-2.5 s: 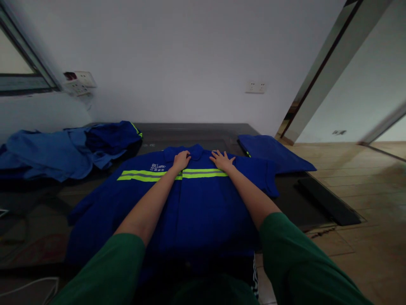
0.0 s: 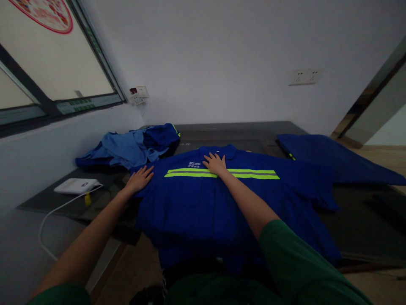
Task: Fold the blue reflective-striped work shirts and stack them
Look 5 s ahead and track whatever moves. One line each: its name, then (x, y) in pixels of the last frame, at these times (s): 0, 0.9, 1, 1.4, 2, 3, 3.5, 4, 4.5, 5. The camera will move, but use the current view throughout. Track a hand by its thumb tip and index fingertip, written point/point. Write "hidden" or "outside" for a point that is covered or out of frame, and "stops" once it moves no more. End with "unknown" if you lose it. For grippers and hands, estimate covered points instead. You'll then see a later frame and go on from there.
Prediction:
blue work shirt with reflective stripes: (214, 213) (215, 213) (216, 213) (214, 213) (216, 210) (217, 211) (212, 212) (214, 214) (212, 208) (218, 204)
left hand: (153, 175)/(154, 168) (155, 169)/(156, 162) (164, 166)/(165, 160) (179, 162)/(178, 157) (173, 160)/(174, 154) (164, 261)/(164, 254) unknown

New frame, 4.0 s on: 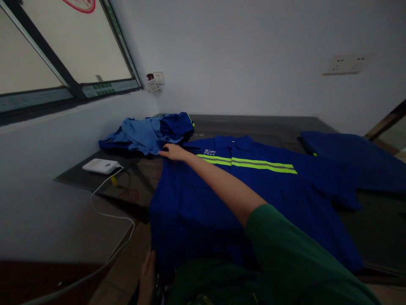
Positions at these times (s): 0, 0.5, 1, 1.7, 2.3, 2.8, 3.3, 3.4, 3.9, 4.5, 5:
blue work shirt with reflective stripes: (228, 206) (230, 200) (232, 197) (236, 180) (236, 181) (235, 179) (240, 179) stops
left hand: (156, 251)/(161, 240) (200, 184)/(204, 175) unknown
right hand: (163, 154)/(164, 151) (242, 171)/(241, 162) (264, 180)/(264, 168) (262, 158)/(261, 151) (274, 184)/(268, 178) (380, 276)/(382, 296) (372, 249)/(379, 270) (359, 214)/(356, 221) (332, 189)/(318, 182) (328, 188)/(319, 180) (335, 225)/(340, 206)

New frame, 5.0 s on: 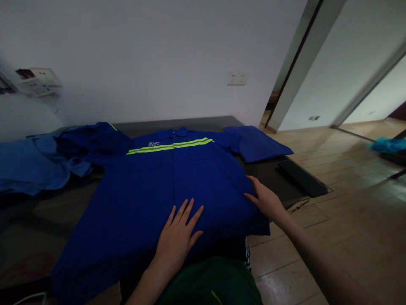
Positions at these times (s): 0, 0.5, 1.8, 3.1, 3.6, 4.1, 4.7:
blue work shirt with reflective stripes: (174, 183) (175, 183) (175, 185) (174, 187) (174, 184) (186, 183) (192, 184)
left hand: (200, 229)/(204, 207) (199, 227)/(203, 207) (196, 233)/(205, 214) (80, 280)/(89, 274) (64, 291)/(64, 286) unknown
right hand: (246, 193)/(246, 178) (262, 194)/(259, 187) (268, 213)/(268, 221) (194, 156)/(191, 152) (82, 180)/(89, 172) (130, 137)/(126, 131) (177, 151)/(173, 144)

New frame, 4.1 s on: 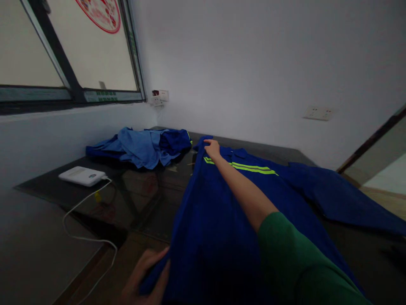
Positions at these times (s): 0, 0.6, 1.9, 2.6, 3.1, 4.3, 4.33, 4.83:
blue work shirt with reflective stripes: (238, 206) (254, 213) stops
right hand: (207, 147)/(205, 141) (239, 171)/(236, 162) (233, 179)/(232, 163) (209, 179)/(209, 176) (213, 176)/(212, 175) (231, 172)/(235, 165) (231, 172)/(235, 165) (235, 174)/(232, 171)

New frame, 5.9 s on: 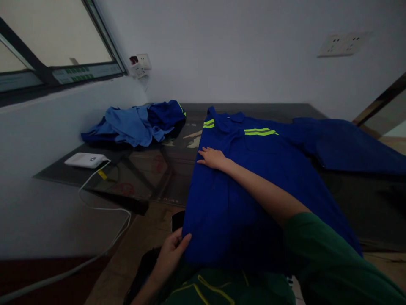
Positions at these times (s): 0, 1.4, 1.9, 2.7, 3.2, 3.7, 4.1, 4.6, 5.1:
blue work shirt with reflective stripes: (247, 176) (248, 177) (246, 181) (245, 178) (244, 166) (244, 165) (243, 166) (243, 174) (242, 177)
right hand: (198, 162)/(199, 154) (193, 173)/(194, 162) (190, 183)/(191, 169) (234, 136)/(235, 134) (234, 138)/(231, 132) (239, 145)/(239, 134) (227, 134)/(221, 127) (244, 140)/(242, 136) (238, 151)/(238, 141)

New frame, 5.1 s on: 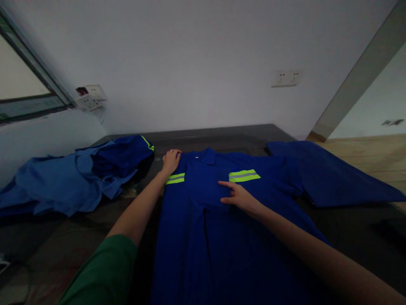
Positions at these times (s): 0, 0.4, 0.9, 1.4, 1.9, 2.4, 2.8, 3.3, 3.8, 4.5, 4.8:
blue work shirt with reflective stripes: (230, 222) (229, 222) (230, 223) (230, 223) (228, 223) (227, 225) (230, 226) (240, 248) (237, 242) stops
left hand: (179, 155)/(181, 154) (172, 158)/(171, 160) (175, 158)/(175, 161) (175, 160)/(174, 162) (178, 162)/(177, 162) (189, 170)/(184, 162) (193, 170)/(190, 163) (193, 175)/(197, 167) (194, 205)/(200, 200) (199, 212)/(203, 209) (198, 213)/(202, 205)
right hand: (220, 202)/(217, 183) (216, 198)/(211, 188) (186, 283)/(176, 253) (186, 280)/(176, 252) (186, 280)/(176, 252) (187, 281)/(176, 254) (187, 283)/(176, 258) (199, 243)/(192, 238) (207, 217)/(201, 207) (205, 213)/(203, 214) (209, 211)/(203, 205)

